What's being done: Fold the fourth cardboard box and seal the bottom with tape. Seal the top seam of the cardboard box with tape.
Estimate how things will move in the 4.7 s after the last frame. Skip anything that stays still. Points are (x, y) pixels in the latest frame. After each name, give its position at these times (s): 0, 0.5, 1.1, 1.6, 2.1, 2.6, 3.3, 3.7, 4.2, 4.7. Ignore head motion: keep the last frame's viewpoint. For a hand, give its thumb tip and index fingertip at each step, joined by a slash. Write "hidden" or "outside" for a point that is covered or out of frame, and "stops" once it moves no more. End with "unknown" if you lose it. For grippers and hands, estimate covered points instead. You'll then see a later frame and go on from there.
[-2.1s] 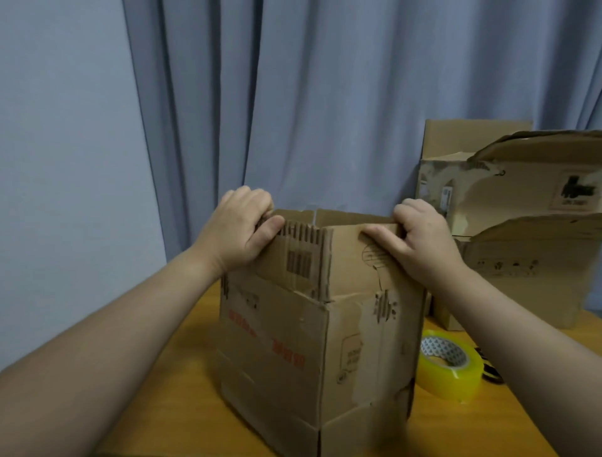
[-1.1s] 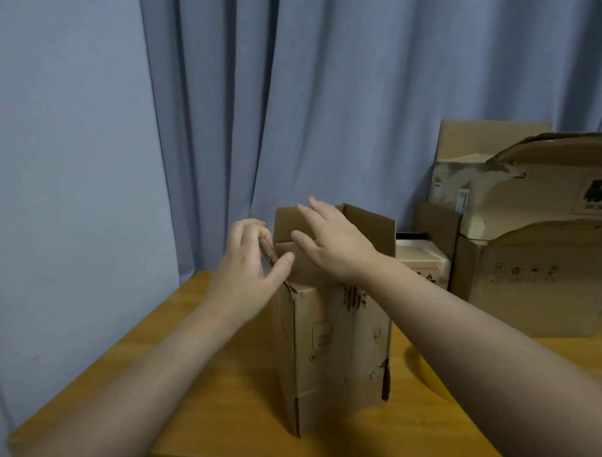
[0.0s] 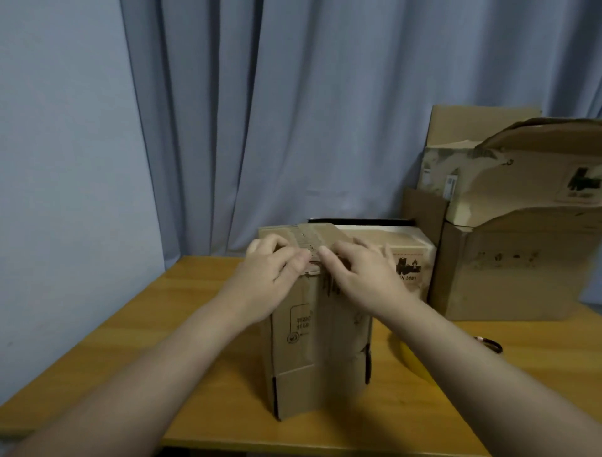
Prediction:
small cardboard box with red print: (318, 320) (290, 337) (311, 357) (330, 344) (330, 341) (330, 336) stops
yellow tape roll: (416, 360) (416, 360) (443, 352) (424, 251) (376, 239) (354, 246) (338, 194) (360, 220) (331, 248) (296, 255)
left hand: (303, 251)/(314, 255) (338, 305)/(339, 249) (373, 337)/(347, 279) (396, 323)/(344, 276) (324, 292)/(320, 282) (314, 250)/(317, 261) (280, 208)/(287, 216) (254, 223)/(265, 225) (241, 272)/(245, 273) (227, 289)/(232, 283)
right hand: (322, 247)/(323, 254) (348, 258)/(338, 263) (406, 338)/(416, 323) (426, 240)/(418, 243) (377, 219)/(368, 221) (350, 227)/(354, 252) (361, 199)/(364, 157) (374, 207)/(346, 188) (330, 223)/(297, 214) (300, 234)/(274, 232)

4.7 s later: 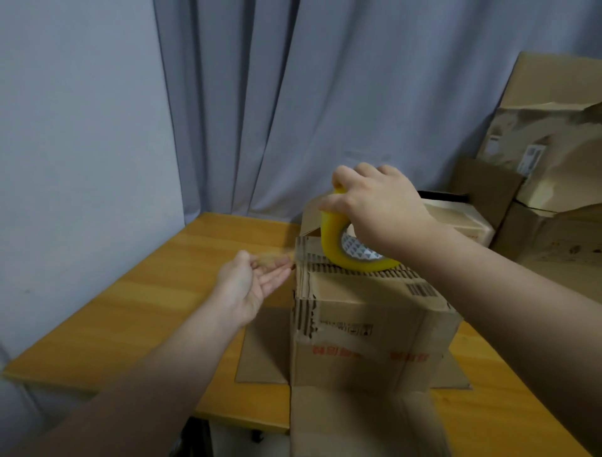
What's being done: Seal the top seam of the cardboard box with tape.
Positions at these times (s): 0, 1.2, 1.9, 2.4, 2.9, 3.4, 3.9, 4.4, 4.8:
small cardboard box with red print: (369, 325) (372, 325) (337, 320) (346, 320) (338, 320) (340, 320) (325, 324) (294, 295) (273, 279)
yellow tape roll: (362, 231) (366, 234) (330, 218) (420, 232) (406, 229) (482, 292) (449, 324) (326, 340) (297, 323)
left hand: (259, 258)/(265, 252) (337, 256)/(299, 225) (322, 265)/(306, 242) (322, 267)/(311, 236) (377, 302)/(346, 251) (372, 298)/(348, 248) (428, 328)/(397, 258) (289, 281)/(305, 265) (280, 272)/(272, 289)
right hand: (355, 203)/(321, 197) (360, 206)/(324, 178) (352, 216)/(347, 170) (415, 203)/(370, 186) (424, 213)/(385, 178) (474, 266)/(425, 250) (426, 302)/(389, 254) (320, 286)/(320, 263) (282, 255)/(273, 237)

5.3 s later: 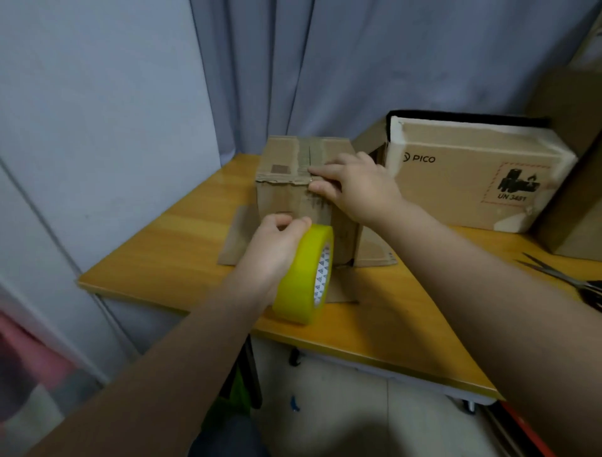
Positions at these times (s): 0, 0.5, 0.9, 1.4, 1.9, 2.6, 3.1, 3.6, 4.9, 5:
small cardboard box with red print: (306, 207) (307, 214) (311, 236) (405, 233) (410, 227) (423, 226) stops
yellow tape roll: (304, 273) (316, 298) (301, 331) (395, 313) (416, 315) (428, 316) (429, 319) (413, 326) (409, 329) (409, 329)
black-handled scissors: (576, 283) (576, 283) (576, 283) (576, 283) (576, 283) (544, 285) (559, 188) (457, 207) (601, 286) (580, 286)
left hand: (308, 211)/(300, 219) (313, 238)/(305, 232) (301, 260)/(280, 238) (419, 251)/(399, 242) (434, 242)/(414, 242) (435, 250)/(426, 249) (437, 250)/(425, 251) (426, 252)/(411, 257) (428, 255)/(426, 257) (428, 254)/(425, 255)
right hand: (307, 179)/(308, 161) (314, 201)/(320, 188) (306, 214)/(324, 213) (422, 209)/(439, 203) (421, 225)/(426, 200) (560, 296)/(555, 287) (535, 217)/(591, 153) (431, 237)/(449, 195) (544, 295)/(527, 298) (516, 294)/(510, 296)

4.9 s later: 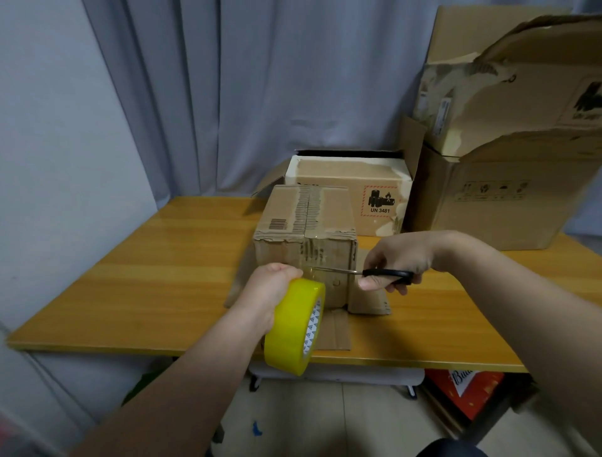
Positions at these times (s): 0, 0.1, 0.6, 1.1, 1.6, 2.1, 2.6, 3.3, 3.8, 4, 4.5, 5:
small cardboard box with red print: (306, 245) (306, 245) (306, 245) (306, 245) (306, 245) (299, 247) (289, 256) stops
yellow tape roll: (295, 325) (295, 325) (295, 328) (296, 333) (292, 338) (288, 332) (289, 334) (323, 257) (342, 178) (327, 204) (322, 211) (332, 191)
black-handled scissors: (365, 273) (357, 275) (360, 293) (439, 317) (423, 293) stops
left hand: (303, 268)/(304, 269) (303, 268)/(303, 268) (302, 270)/(304, 273) (307, 277)/(306, 280) (295, 281)/(297, 286) (283, 274)/(285, 280) (290, 276)/(282, 270) (279, 208)/(281, 220) (237, 188)/(241, 194) (234, 211)/(236, 217) (227, 219)/(235, 221) (240, 214)/(247, 216)
right hand: (351, 284)/(366, 288) (340, 286)/(358, 288) (349, 312)/(356, 298) (423, 330)/(440, 318) (343, 207)/(342, 183) (303, 265)/(309, 223) (305, 277)/(305, 284) (317, 294)/(352, 220) (338, 154)/(304, 144) (305, 168)/(275, 174) (325, 185)/(300, 161) (348, 169)/(318, 135)

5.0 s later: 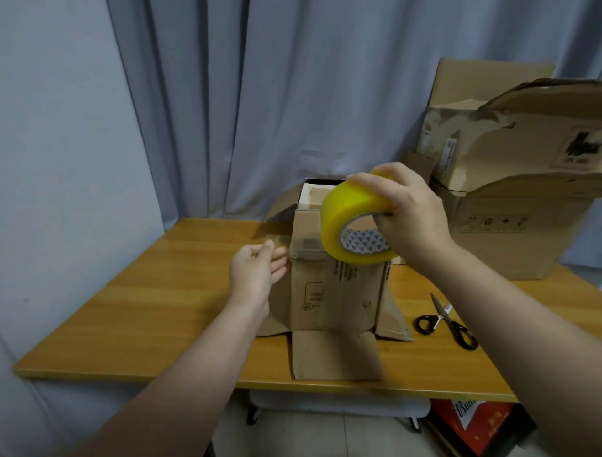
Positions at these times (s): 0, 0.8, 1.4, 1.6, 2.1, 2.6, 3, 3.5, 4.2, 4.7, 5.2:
small cardboard box with red print: (337, 283) (337, 283) (337, 283) (330, 297) (332, 292) (337, 290) (343, 284) (346, 283) (350, 286) (300, 280) (358, 282)
yellow tape roll: (362, 223) (343, 239) (347, 238) (350, 236) (352, 235) (358, 231) (415, 246) (422, 247) (434, 321) (352, 356) (338, 363)
left hand: (268, 241)/(273, 243) (265, 269)/(271, 270) (282, 289)/(272, 290) (271, 261)/(283, 257) (296, 282)/(303, 249) (295, 276)/(300, 254) (300, 279)/(309, 252) (338, 286)/(339, 255) (387, 303)/(388, 253) (331, 274)/(323, 252) (332, 275)/(344, 260)
right hand: (377, 204)/(351, 173) (355, 223)/(323, 200) (355, 219)/(325, 194) (357, 211)/(326, 187) (355, 211)/(327, 186) (382, 226)/(360, 183) (427, 228)/(391, 201) (429, 226)/(389, 208) (422, 298)/(389, 267) (334, 331)/(326, 277) (326, 346)/(325, 300)

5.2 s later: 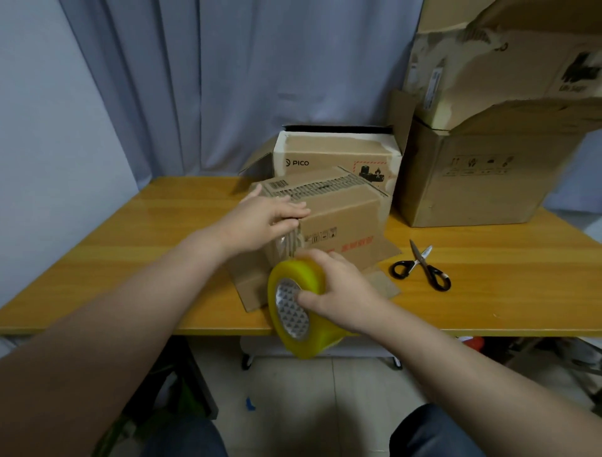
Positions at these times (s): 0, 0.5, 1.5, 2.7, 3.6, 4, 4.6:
small cardboard box with red print: (325, 226) (304, 223) (304, 232) (306, 225) stops
yellow tape roll: (303, 306) (262, 290) (243, 289) (270, 274) (269, 291) (252, 295) (253, 297)
black-handled scissors: (420, 265) (420, 265) (420, 265) (420, 265) (385, 235) (330, 257) (312, 237)
left hand: (299, 220)/(312, 205) (238, 238)/(233, 256) (256, 245)/(227, 236) (268, 236)/(241, 230) (264, 238)/(254, 248) (249, 244)/(251, 249) (245, 249)/(256, 258)
right hand: (290, 290)/(291, 246) (241, 259)/(260, 237) (246, 220)/(240, 188) (317, 216)/(312, 195) (379, 257)/(396, 230) (322, 276)/(322, 262) (307, 247)/(308, 246)

